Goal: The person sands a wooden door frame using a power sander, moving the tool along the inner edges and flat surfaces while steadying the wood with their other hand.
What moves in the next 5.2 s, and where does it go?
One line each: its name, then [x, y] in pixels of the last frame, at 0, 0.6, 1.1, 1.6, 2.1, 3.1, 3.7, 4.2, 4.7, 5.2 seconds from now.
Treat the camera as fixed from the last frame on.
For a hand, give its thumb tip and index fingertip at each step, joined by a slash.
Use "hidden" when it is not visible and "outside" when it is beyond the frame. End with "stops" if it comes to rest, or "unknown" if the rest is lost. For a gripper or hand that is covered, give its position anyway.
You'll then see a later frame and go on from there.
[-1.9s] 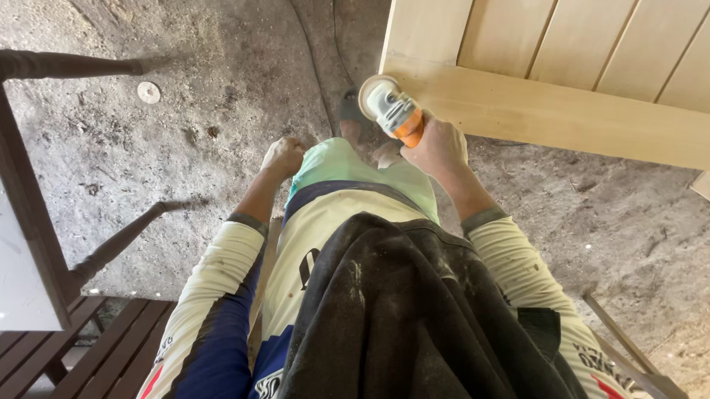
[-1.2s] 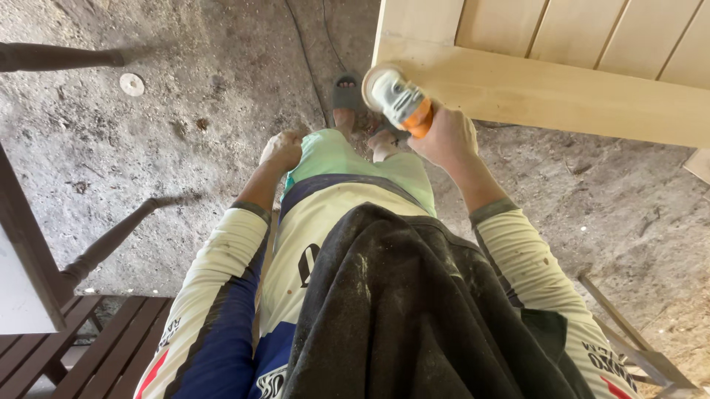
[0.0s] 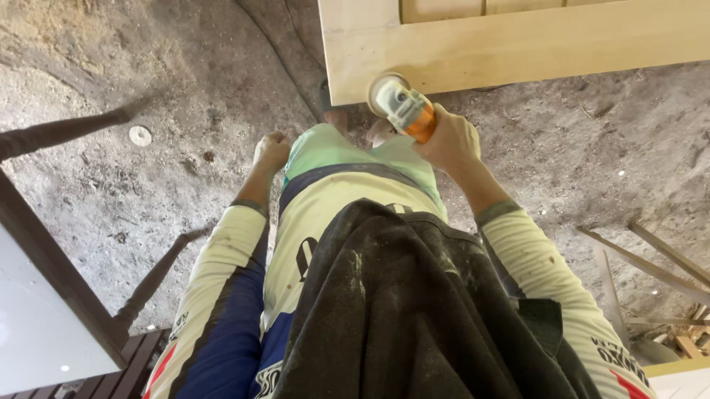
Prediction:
orange and grey power sander: [416, 119] [511, 129] [492, 102] [382, 101] [428, 86] [517, 85] [371, 110] [392, 101] [469, 85] [452, 104]
left hand: [287, 138]/[289, 138] [277, 129]/[278, 130] [369, 142]/[365, 140] [397, 108]/[393, 109] [444, 88]/[440, 99] [536, 100]/[492, 109] [392, 117]/[381, 122] [410, 106]/[396, 105] [486, 97]/[468, 106] [469, 125]/[454, 131]
right hand: [417, 143]/[428, 119] [498, 152]/[515, 135] [476, 129]/[497, 113] [386, 118]/[407, 107] [429, 105]/[452, 93] [492, 109]/[518, 94] [378, 127]/[391, 112] [396, 112]/[410, 103] [467, 104]/[481, 95] [441, 128]/[453, 119]

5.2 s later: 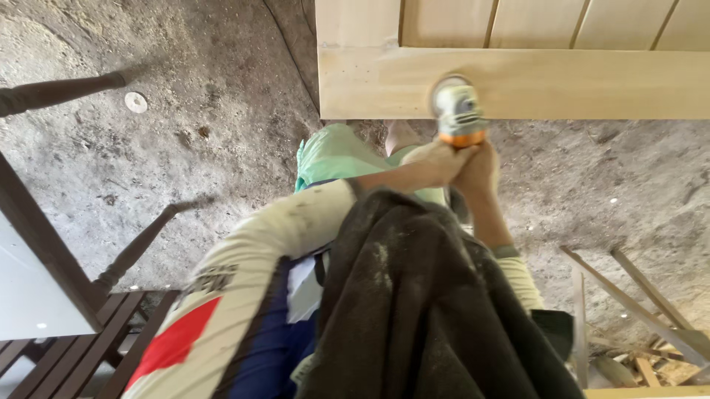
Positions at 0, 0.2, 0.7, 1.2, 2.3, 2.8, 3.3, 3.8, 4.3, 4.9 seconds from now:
orange and grey power sander: [463, 130] [404, 125] [414, 118] [477, 117] [396, 125] [448, 129] [515, 131] [409, 112] [434, 117] [482, 119]
left hand: [476, 152]/[460, 155] [416, 140]/[397, 147] [429, 130]/[415, 128] [491, 130]/[468, 139] [409, 140]/[398, 145] [462, 143]/[443, 153] [526, 149]/[494, 156] [423, 124]/[408, 126] [445, 132]/[433, 141] [495, 133]/[479, 139]
right hand: [448, 150]/[460, 144] [399, 143]/[412, 133] [415, 130]/[428, 119] [476, 131]/[489, 124] [397, 142]/[410, 126] [442, 145]/[459, 138] [489, 147]/[511, 136] [415, 127]/[426, 120] [440, 131]/[454, 123] [482, 136]/[502, 132]

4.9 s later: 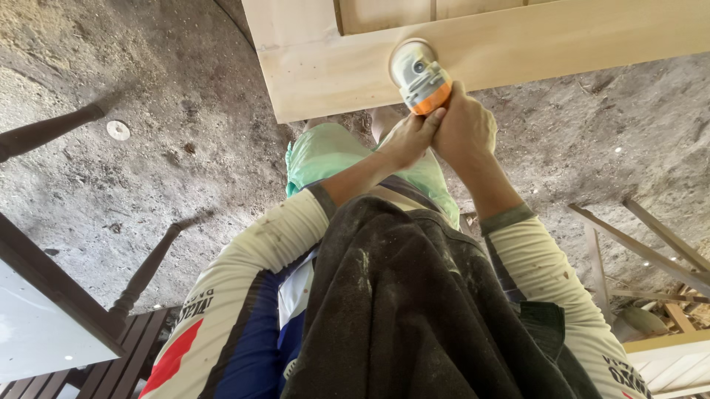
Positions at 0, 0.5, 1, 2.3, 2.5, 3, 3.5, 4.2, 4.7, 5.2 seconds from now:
orange and grey power sander: [428, 93] [476, 99] [342, 105] [456, 116] [479, 115] [366, 132] [378, 136] [442, 125] [480, 99] [359, 98]
left hand: [441, 107]/[434, 113] [488, 115]/[466, 131] [351, 118]/[347, 124] [466, 135]/[453, 140] [491, 132]/[483, 135] [376, 148]/[369, 150] [390, 153]/[388, 153] [454, 145]/[443, 145] [492, 120]/[467, 137] [371, 115]/[362, 117]
right hand: [430, 112]/[449, 103] [452, 116]/[471, 101] [339, 122]/[355, 112] [451, 128]/[465, 125] [468, 127]/[478, 125] [360, 150]/[378, 135] [381, 152]/[396, 138] [435, 142]/[453, 132] [466, 117]/[478, 107] [358, 118]/[374, 100]

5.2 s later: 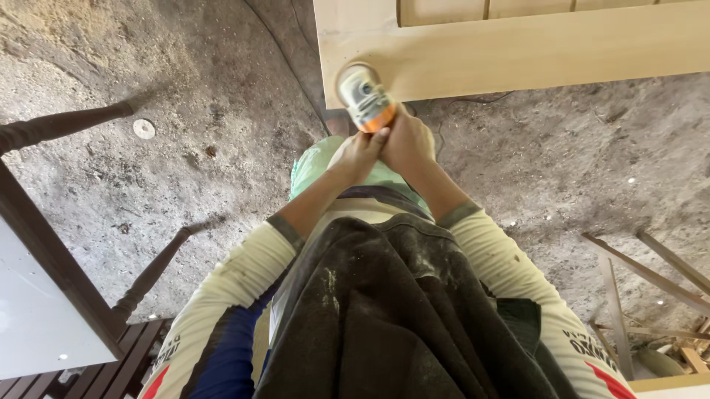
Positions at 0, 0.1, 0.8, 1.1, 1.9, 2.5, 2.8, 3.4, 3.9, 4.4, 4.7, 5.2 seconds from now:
orange and grey power sander: [374, 113] [363, 114] [482, 89] [470, 70] [408, 87] [405, 85] [412, 83] [385, 101] [390, 111] [499, 102] [460, 71] [452, 75]
left hand: [385, 130]/[376, 131] [377, 127]/[371, 128] [487, 105]/[470, 113] [480, 86]/[463, 96] [417, 105]/[406, 104] [411, 102]/[400, 105] [413, 97]/[401, 99] [396, 113]/[386, 118] [403, 126]/[392, 130] [374, 104]/[338, 62] [375, 97]/[331, 55] [366, 88]/[323, 53]
right hand: [372, 132]/[387, 115] [368, 131]/[381, 112] [468, 107]/[482, 100] [457, 90]/[474, 83] [410, 106]/[424, 94] [398, 106]/[417, 91] [401, 102]/[416, 89] [389, 115]/[400, 99] [402, 126]/[414, 111] [480, 125]/[503, 105] [446, 98]/[468, 83] [446, 108]/[468, 84]

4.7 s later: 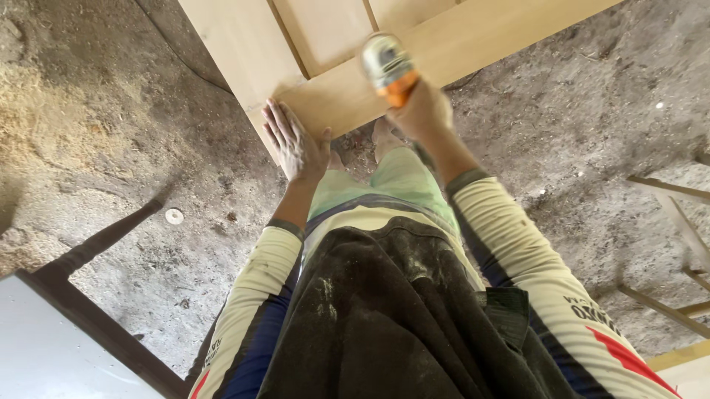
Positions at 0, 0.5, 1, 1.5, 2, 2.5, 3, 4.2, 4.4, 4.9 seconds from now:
orange and grey power sander: [397, 81] [392, 87] [477, 77] [367, 117] [393, 92] [405, 95] [402, 94] [405, 94] [394, 99] [367, 99]
left hand: [329, 127]/[279, 104] [316, 123]/[269, 105] [376, 158]/[363, 117] [282, 148]/[250, 128] [303, 139]/[271, 116] [359, 161]/[357, 130] [275, 191]/[263, 177] [264, 212]/[249, 202] [263, 212]/[247, 201] [259, 208]/[242, 199]
right hand: [392, 109]/[409, 89] [396, 117]/[411, 90] [457, 107]/[476, 97] [368, 145]/[382, 120] [391, 123]/[409, 97] [399, 123]/[415, 102] [393, 123]/[409, 108] [397, 124]/[410, 111] [390, 129]/[406, 113] [366, 128]/[379, 104]

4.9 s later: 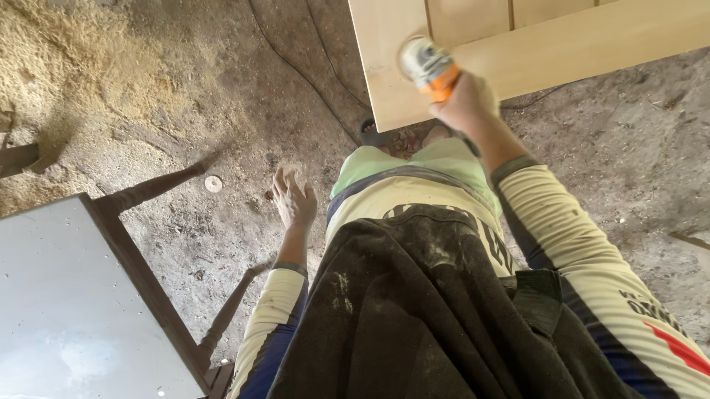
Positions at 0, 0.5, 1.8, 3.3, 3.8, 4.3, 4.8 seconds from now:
orange and grey power sander: [439, 79] [408, 91] [602, 51] [616, 78] [493, 136] [578, 116] [484, 115]
left hand: [307, 183]/[292, 172] [331, 134]/[318, 119] [386, 105]/[361, 75] [425, 118]/[397, 87] [365, 123]/[338, 99] [368, 134]/[339, 111] [348, 140]/[316, 128]
right hand: [433, 108]/[449, 86] [413, 121]/[424, 97] [574, 80]/[591, 73] [591, 109]/[617, 94] [496, 154]/[510, 130] [569, 140]/[587, 118] [484, 130]/[499, 126]

